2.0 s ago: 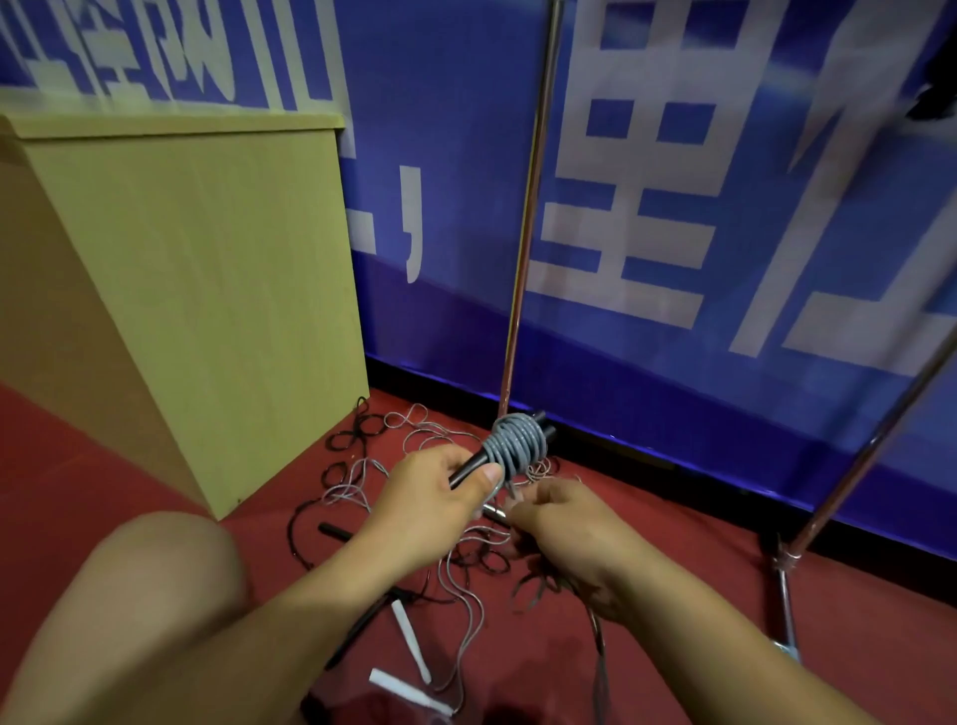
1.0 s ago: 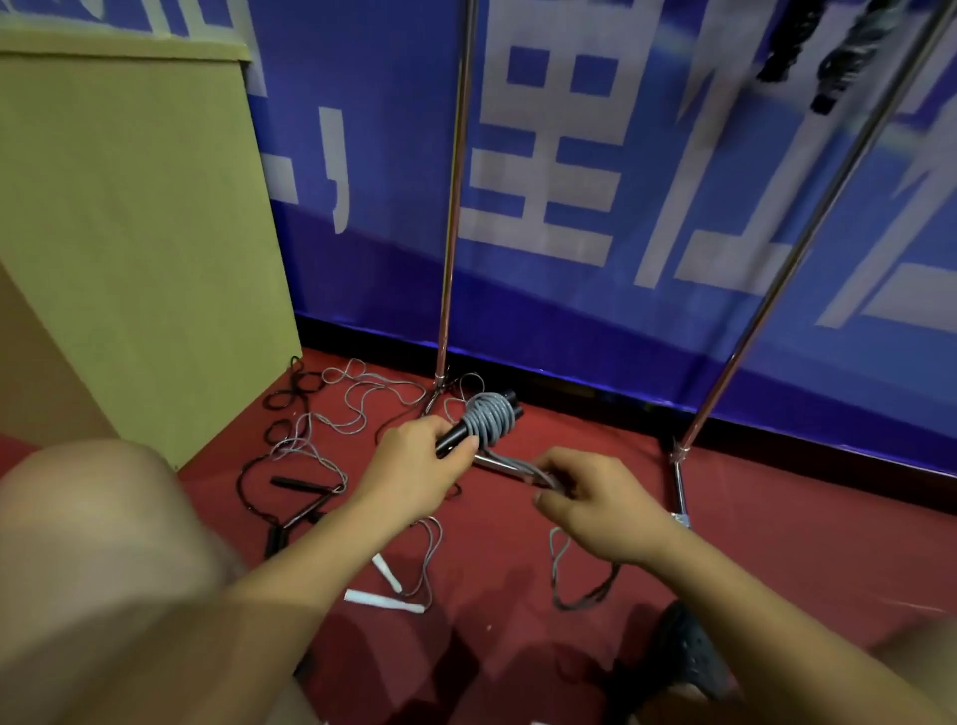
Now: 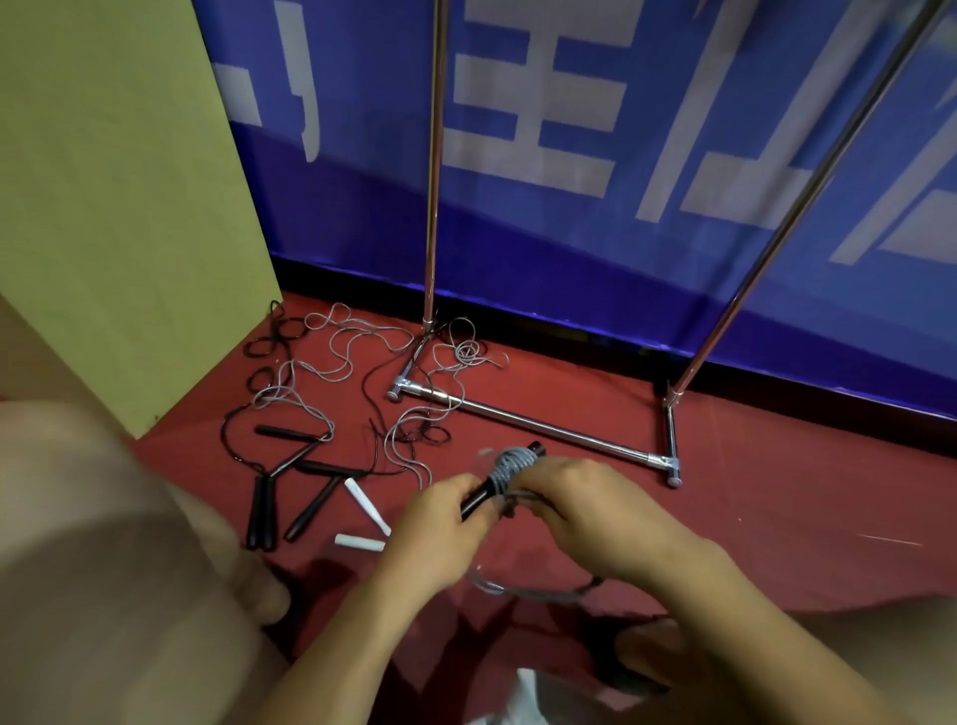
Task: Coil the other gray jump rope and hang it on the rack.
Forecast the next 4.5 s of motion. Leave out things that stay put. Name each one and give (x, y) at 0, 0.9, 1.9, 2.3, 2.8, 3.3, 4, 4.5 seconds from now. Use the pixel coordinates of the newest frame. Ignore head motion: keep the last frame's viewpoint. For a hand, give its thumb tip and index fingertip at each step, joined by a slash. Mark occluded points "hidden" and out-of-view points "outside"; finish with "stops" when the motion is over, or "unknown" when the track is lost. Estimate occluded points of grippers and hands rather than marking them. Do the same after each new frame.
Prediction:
gray jump rope with black handles: (511, 469) (559, 491) (513, 403) (479, 404) (476, 422) (478, 428) (562, 480) (549, 451)
left hand: (500, 498)/(499, 511) (534, 509)/(522, 523) (491, 447)/(512, 449) (476, 434)/(479, 461) (471, 460)/(471, 459) (467, 462)/(467, 473) (532, 509)/(501, 516) (491, 490)/(526, 495)
right hand: (525, 497)/(511, 499) (534, 468)/(543, 423) (513, 439)/(533, 471) (507, 463)/(527, 473) (506, 462)/(539, 475) (513, 471)/(535, 481) (531, 433)/(568, 424) (570, 453)/(559, 449)

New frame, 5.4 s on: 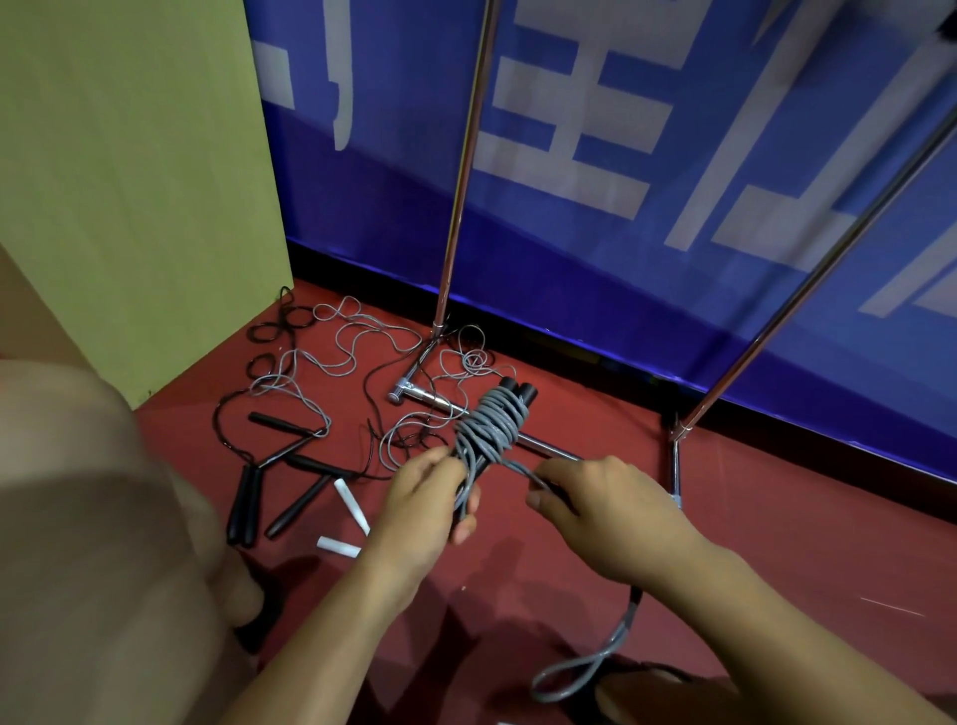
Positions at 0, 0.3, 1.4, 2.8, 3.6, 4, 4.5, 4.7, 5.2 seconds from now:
gray jump rope with black handles: (487, 428) (494, 423) (482, 434) (601, 562) (493, 438) (482, 433) (465, 428) (480, 435) (514, 469)
left hand: (457, 468)/(474, 484) (468, 458)/(481, 480) (466, 472)/(466, 471) (554, 585)/(529, 581) (488, 473)/(488, 496) (480, 464)/(485, 477) (467, 460)/(470, 472) (477, 470)/(469, 477) (504, 496)/(502, 507)
right hand: (526, 485)/(545, 491) (522, 500)/(540, 503) (518, 516)/(542, 525) (560, 437)/(563, 446) (529, 508)/(542, 510) (536, 524)/(521, 510) (517, 519)/(526, 527) (511, 514)/(533, 522) (536, 460)/(556, 474)

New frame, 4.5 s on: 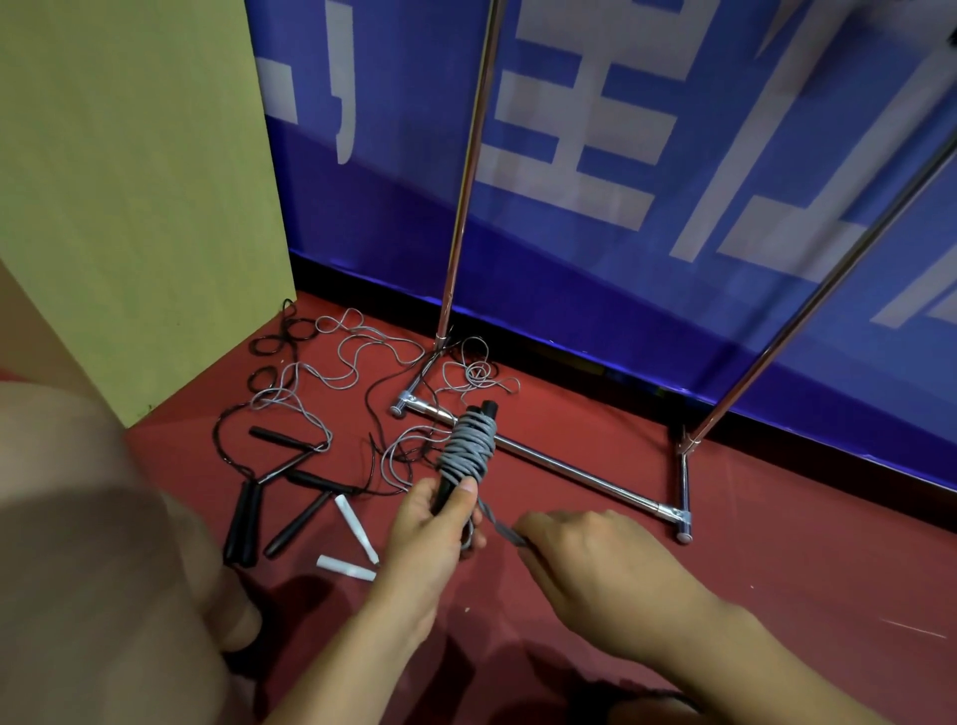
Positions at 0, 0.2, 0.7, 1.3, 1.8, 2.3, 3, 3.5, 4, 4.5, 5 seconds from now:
gray jump rope with black handles: (468, 448) (483, 455) (519, 492) (511, 493) (495, 483) (563, 559) (580, 516) (590, 577) (543, 448) (516, 445) (539, 487)
left hand: (470, 481)/(473, 493) (480, 491)/(472, 498) (509, 519)/(506, 530) (498, 527)/(477, 535) (475, 517)/(475, 527) (552, 582)/(541, 557) (543, 551)/(504, 555) (541, 592)/(518, 587) (520, 498)/(533, 507) (498, 481)/(509, 510) (513, 515)/(486, 517)
right hand: (523, 545)/(532, 554) (516, 542)/(540, 549) (542, 484)/(563, 498) (535, 493)/(565, 499) (515, 504)/(542, 514) (543, 477)/(556, 488) (592, 421)/(599, 428) (526, 478)/(547, 481) (526, 479)/(549, 506) (529, 520)/(561, 533) (511, 552)/(561, 549)

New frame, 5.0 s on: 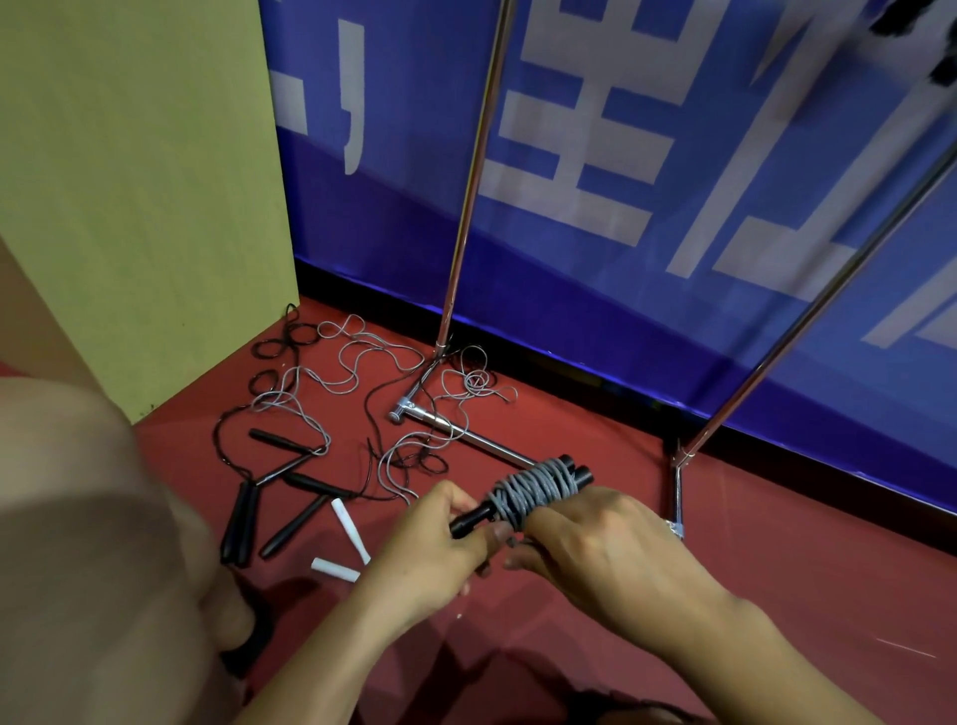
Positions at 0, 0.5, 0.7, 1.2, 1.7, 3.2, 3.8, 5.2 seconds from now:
gray jump rope with black handles: (531, 492) (488, 498) (500, 505) (485, 570) (483, 587) (482, 590) (486, 595) (504, 534)
left hand: (505, 519)/(479, 520) (511, 516)/(500, 500) (510, 513)/(508, 512) (494, 470)/(529, 486) (498, 497)/(533, 476) (498, 502)/(513, 517) (513, 507)/(517, 522) (544, 432)/(563, 455)
right hand: (502, 553)/(550, 552) (511, 526)/(520, 531) (525, 502)/(527, 523) (502, 483)/(507, 506) (512, 478)/(526, 512) (509, 491)/(515, 501) (515, 483)/(522, 496) (549, 383)/(548, 405)

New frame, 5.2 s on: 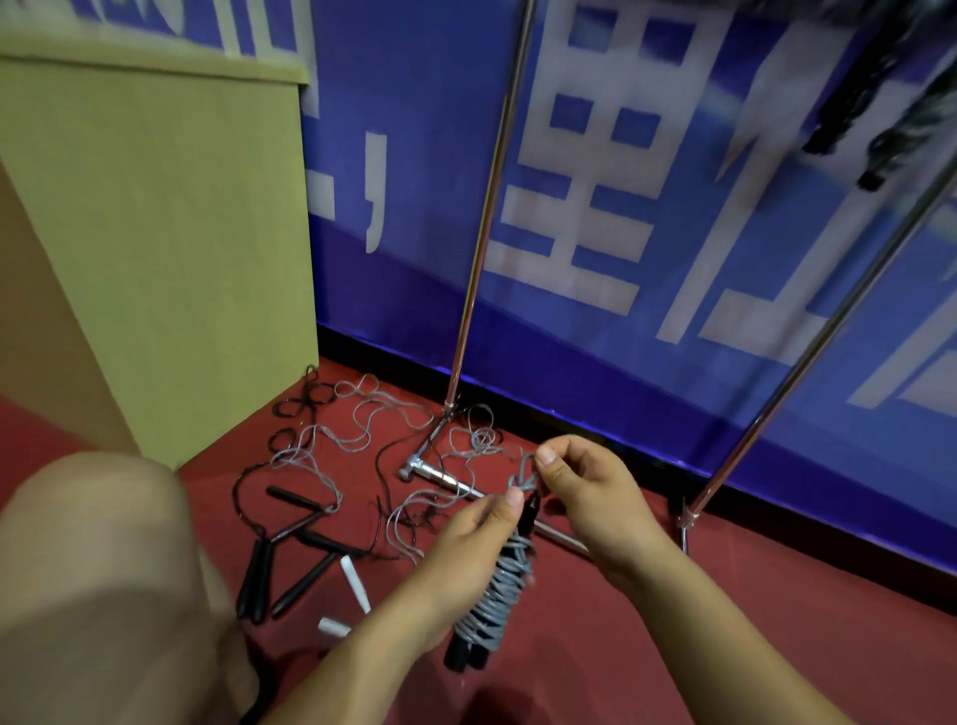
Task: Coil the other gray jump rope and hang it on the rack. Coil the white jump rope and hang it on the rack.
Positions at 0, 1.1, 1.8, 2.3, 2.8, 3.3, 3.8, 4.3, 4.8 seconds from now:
gray jump rope with black handles: (498, 589) (730, 167) (734, 126) (764, 132) stops
jump rope with white handles: (356, 589) (356, 589) (356, 589) (356, 589) (356, 589) (356, 589) (381, 604) (383, 613) (396, 633)
left hand: (530, 495)/(548, 515) (831, 10)/(801, 73) outside/(806, 32) (730, 127)/(727, 139) (478, 439)/(476, 455) (391, 644)/(392, 658) (369, 626)/(362, 584) (364, 621)/(359, 613) (382, 672)/(377, 644)
right hand: (535, 450)/(534, 470) outside/(839, 2) outside (768, 163)/(743, 181) (532, 457)/(521, 475) (438, 614)/(427, 637) (439, 630)/(432, 647) (428, 646)/(421, 657) (430, 647)/(419, 670)

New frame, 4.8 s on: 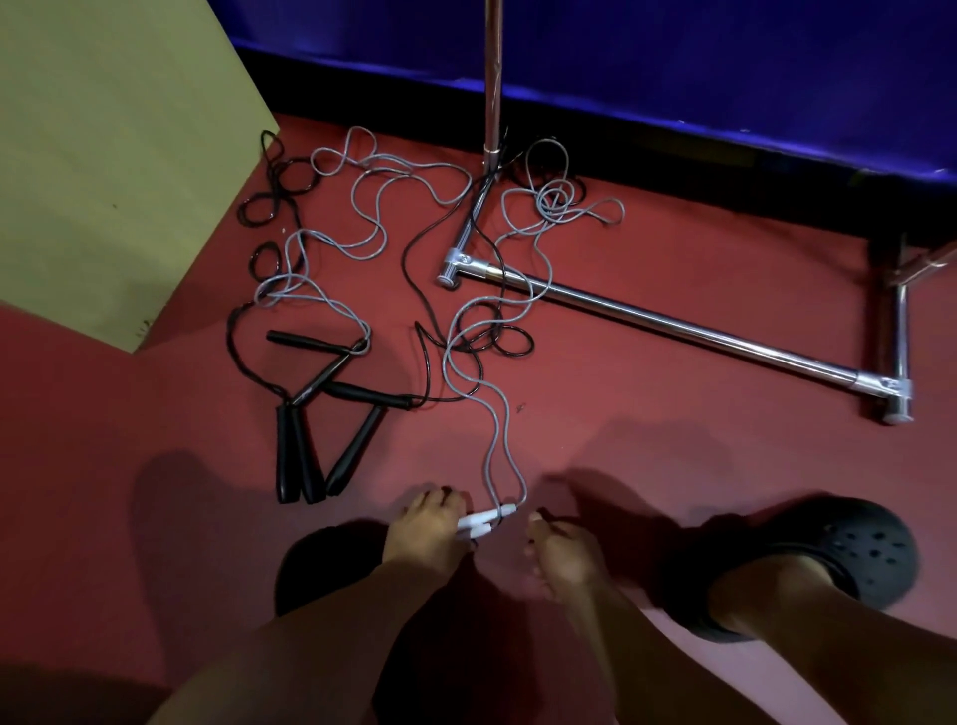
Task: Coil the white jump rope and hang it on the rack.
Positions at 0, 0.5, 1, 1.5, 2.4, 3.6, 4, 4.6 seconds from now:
jump rope with white handles: (483, 520) (485, 574) (512, 545) (579, 484) (556, 194) outside outside outside
left hand: (476, 542)/(463, 506) (480, 582)/(464, 558) (499, 553)/(490, 546) (558, 479)/(539, 481) (650, 131)/(684, 93) outside outside (517, 168)/(491, 206)
right hand: (531, 512)/(522, 543) (539, 533)/(526, 555) (552, 526)/(543, 545) (615, 427)/(608, 465) (733, 7)/(692, 76) (584, 139)/(536, 192) (622, 195)/(668, 225) (771, 231)/(866, 296)

